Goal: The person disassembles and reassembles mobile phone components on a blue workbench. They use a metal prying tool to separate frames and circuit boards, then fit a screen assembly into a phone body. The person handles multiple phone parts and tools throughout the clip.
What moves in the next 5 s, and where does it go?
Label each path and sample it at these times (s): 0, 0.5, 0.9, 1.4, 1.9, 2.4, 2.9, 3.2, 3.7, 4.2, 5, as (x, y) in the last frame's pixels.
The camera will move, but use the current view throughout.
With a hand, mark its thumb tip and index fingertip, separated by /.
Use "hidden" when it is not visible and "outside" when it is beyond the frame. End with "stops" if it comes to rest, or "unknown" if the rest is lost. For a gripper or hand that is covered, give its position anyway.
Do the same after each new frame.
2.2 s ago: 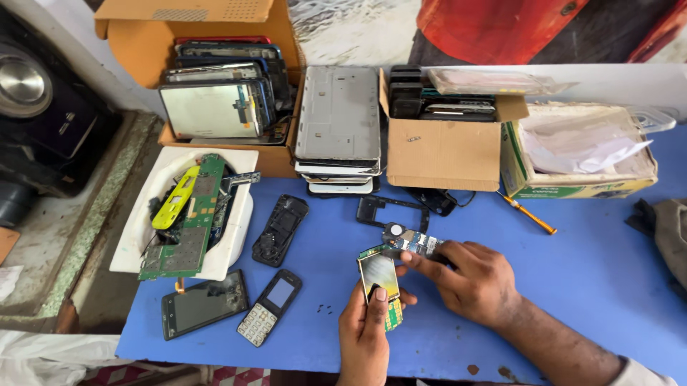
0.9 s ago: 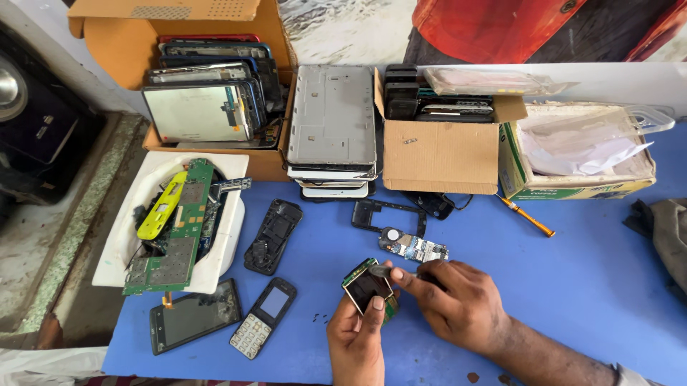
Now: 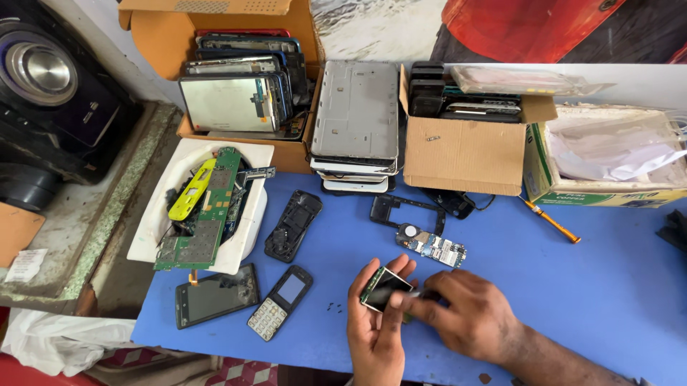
small black-handled cleaning brush: (429, 295) (427, 284) (428, 283) (427, 293) (437, 249) (437, 259) (424, 282) (426, 294) (437, 280) (420, 306) (414, 307)
left hand: (398, 296)/(378, 260) (392, 293)/(376, 259) (394, 297)/(375, 261) (399, 295)/(381, 259) (393, 296)/(378, 260) (390, 289)/(384, 256) (385, 287)/(378, 253) (345, 290)/(375, 247) (337, 294)/(383, 251) (335, 294)/(379, 249) (342, 280)/(364, 250)
right hand: (426, 309)/(395, 299) (428, 296)/(403, 279) (425, 296)/(402, 279) (425, 303)/(404, 291) (450, 265)/(423, 237) (448, 275)/(420, 254) (439, 297)/(408, 281) (423, 305)/(406, 296) (439, 291)/(408, 277) (444, 318)/(399, 314) (443, 321)/(395, 314)

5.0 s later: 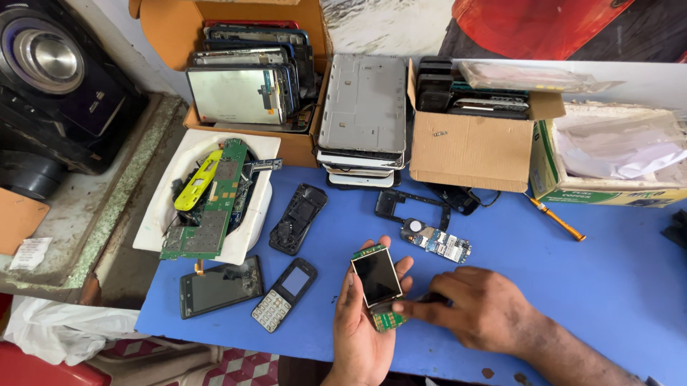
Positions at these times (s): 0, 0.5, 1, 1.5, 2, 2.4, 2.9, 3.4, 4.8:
green circuit board with small screen: (380, 285) (378, 282) (387, 283) (399, 293) (399, 292) (401, 288) (381, 276) (384, 274) (351, 237)
small black-handled cleaning brush: (419, 301) (435, 282) (435, 283) (441, 271) (435, 276) (439, 269) (427, 281) (428, 288) (467, 219)
left hand: (347, 273)/(369, 243) (349, 269)/(379, 246) (360, 271)/(392, 248) (372, 279)/(387, 244) (374, 280)/(391, 248) (378, 280)/(386, 249) (350, 274)/(357, 241) (355, 273)/(362, 240) (353, 209)/(345, 205)
right hand: (447, 315)/(400, 308) (449, 301)/(409, 286) (448, 297)/(412, 288) (441, 283)/(423, 273) (437, 293)/(411, 276) (445, 283)/(416, 264) (441, 294)/(404, 285) (439, 303)/(403, 292) (479, 235)/(458, 208)

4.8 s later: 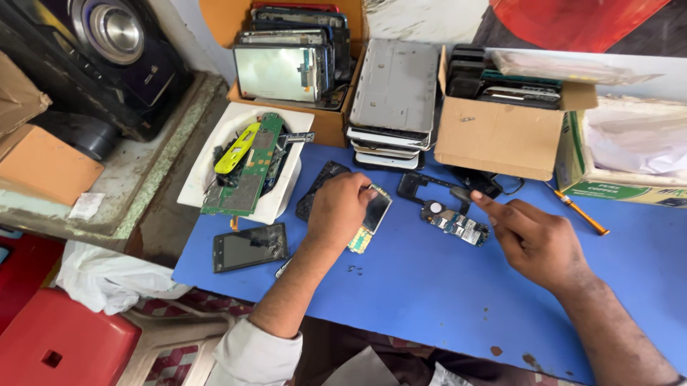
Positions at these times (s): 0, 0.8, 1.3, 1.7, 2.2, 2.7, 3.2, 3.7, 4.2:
black phone front housing with silver keypad: (283, 269) (283, 269) (294, 257) (295, 259) (340, 269) (442, 247) (418, 244) (409, 249) (410, 254)
small black-handled cleaning brush: (485, 206) (487, 216) (481, 221) (486, 213) (486, 225) (479, 227) (466, 238) stops
left hand: (374, 190)/(366, 186) (348, 253)/(339, 240) (320, 281)/(297, 255) (314, 277)/(292, 248) (350, 282)/(338, 249) (437, 259)/(437, 222) (407, 246)/(414, 223) (404, 254)/(410, 229) (403, 258)/(409, 234)
right hand: (496, 223)/(476, 194) (468, 235)/(478, 195) (466, 240)/(473, 208) (472, 229)/(478, 204) (478, 228)/(472, 210) (484, 244)/(461, 219) (468, 252)/(442, 229) stops

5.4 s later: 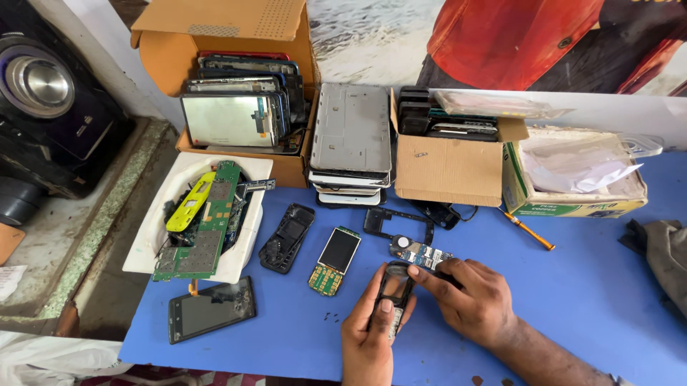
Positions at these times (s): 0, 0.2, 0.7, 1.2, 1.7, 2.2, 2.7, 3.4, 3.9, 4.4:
black phone front housing with silver keypad: (391, 302) (388, 303) (377, 300) (373, 298) (381, 301) (399, 298) (401, 293) (396, 303) stops
small black-handled cleaning brush: (436, 273) (434, 274) (435, 270) (442, 274) (437, 268) (438, 275) (457, 259) (442, 275) (448, 263) (449, 272)
left hand: (385, 298)/(386, 270) (379, 297)/(380, 269) (370, 298)/(368, 270) (364, 300)/(363, 267) (374, 300)/(375, 273) (387, 302)/(386, 273) (394, 301)/(398, 272) (389, 308)/(393, 273) (392, 308)/(390, 277) (389, 310)/(388, 278)
right hand: (433, 283)/(413, 266) (438, 281)/(413, 267) (442, 281)/(416, 267) (435, 275)/(424, 268) (440, 278)/(420, 264) (439, 275)/(424, 266) (458, 261)/(440, 251) (446, 286)/(422, 277) (443, 273)/(432, 264) (453, 283)/(431, 271)

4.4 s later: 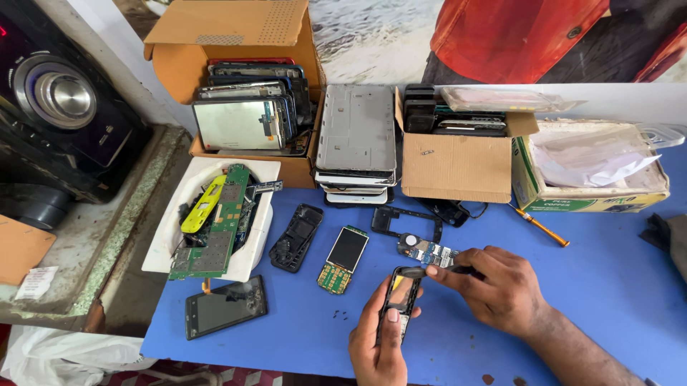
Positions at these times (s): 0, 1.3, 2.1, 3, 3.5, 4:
black phone front housing with silver keypad: (397, 306) (404, 304) (393, 303) (385, 297) (386, 289) (399, 298)
small black-handled cleaning brush: (451, 270) (448, 268) (443, 268) (444, 266) (452, 260) (466, 241)
left hand: (391, 308)/(391, 277) (395, 302)/(400, 275) (381, 301)/(386, 273) (371, 299)/(378, 273) (369, 296)/(380, 269) (376, 295)/(396, 271)
right hand: (456, 281)/(432, 269) (449, 276)/(430, 262) (452, 273)/(423, 261) (438, 282)/(426, 275) (449, 265)/(437, 259) (470, 250)/(451, 229)

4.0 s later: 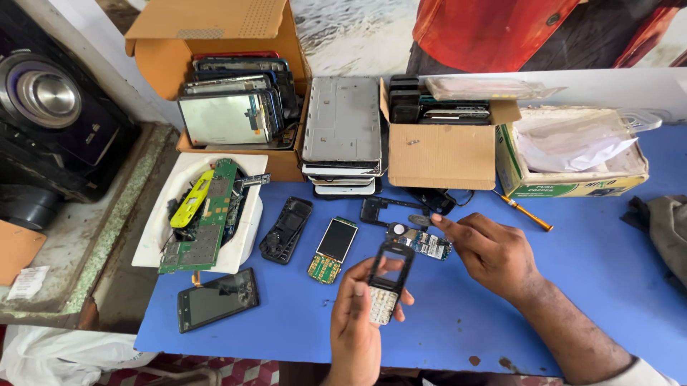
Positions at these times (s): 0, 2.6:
left hand: (363, 280)/(383, 258) (452, 218)/(445, 212)
right hand: (455, 237)/(436, 217) (457, 245)/(450, 221)

